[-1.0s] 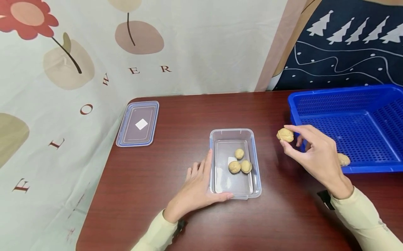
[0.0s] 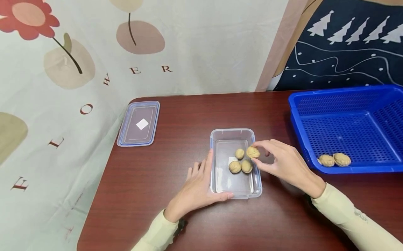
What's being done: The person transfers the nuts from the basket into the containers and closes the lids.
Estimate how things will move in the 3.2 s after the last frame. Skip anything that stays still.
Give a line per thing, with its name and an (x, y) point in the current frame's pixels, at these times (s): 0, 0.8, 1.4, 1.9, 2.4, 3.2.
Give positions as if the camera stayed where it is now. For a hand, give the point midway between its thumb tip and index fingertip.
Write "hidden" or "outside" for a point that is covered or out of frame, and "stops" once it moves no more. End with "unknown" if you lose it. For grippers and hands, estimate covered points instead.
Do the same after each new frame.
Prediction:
walnut: (253, 152) (243, 156) stops
right hand: (248, 154) (241, 156) (244, 155) (253, 147) (268, 141) (299, 135)

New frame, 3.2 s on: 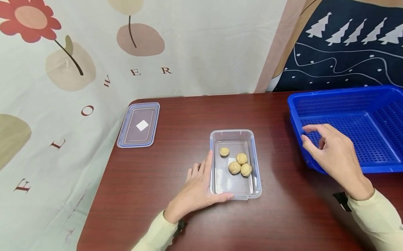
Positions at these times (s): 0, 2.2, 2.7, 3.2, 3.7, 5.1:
walnut: (341, 160) (341, 160) (338, 152) (336, 143) (334, 134) (294, 131)

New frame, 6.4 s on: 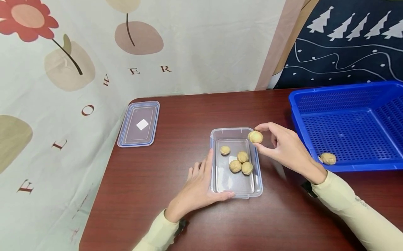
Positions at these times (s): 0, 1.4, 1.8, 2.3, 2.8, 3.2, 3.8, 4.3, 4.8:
walnut: (255, 137) (235, 152) (230, 155) stops
right hand: (251, 138) (230, 154) (232, 155) (238, 154) (248, 149) (261, 141) (280, 135) (294, 131) (305, 130)

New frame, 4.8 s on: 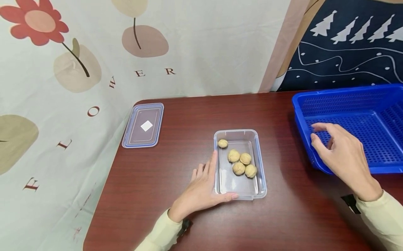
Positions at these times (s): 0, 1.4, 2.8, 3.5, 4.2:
walnut: (332, 161) (332, 161) (333, 159) (330, 139) (324, 131)
right hand: (308, 132) (321, 146) (328, 161) (323, 140) (317, 132)

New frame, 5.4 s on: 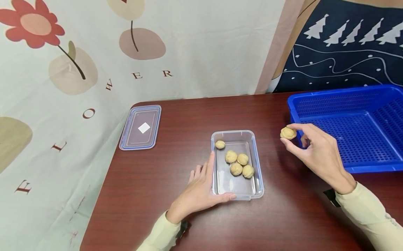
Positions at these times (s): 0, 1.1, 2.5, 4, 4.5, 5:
walnut: (288, 133) (265, 140) (244, 144) (233, 145) stops
right hand: (282, 135) (258, 142) (238, 146) (242, 144) (255, 136) (267, 138)

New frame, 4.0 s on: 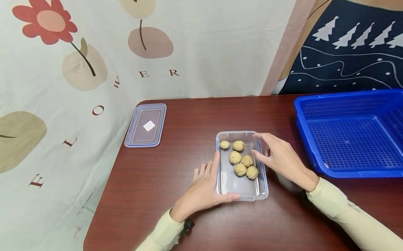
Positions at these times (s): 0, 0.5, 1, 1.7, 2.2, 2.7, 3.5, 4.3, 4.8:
right hand: (248, 145) (261, 137) (273, 140) (300, 135) (311, 136) (316, 137) (318, 153) (320, 166) (318, 160)

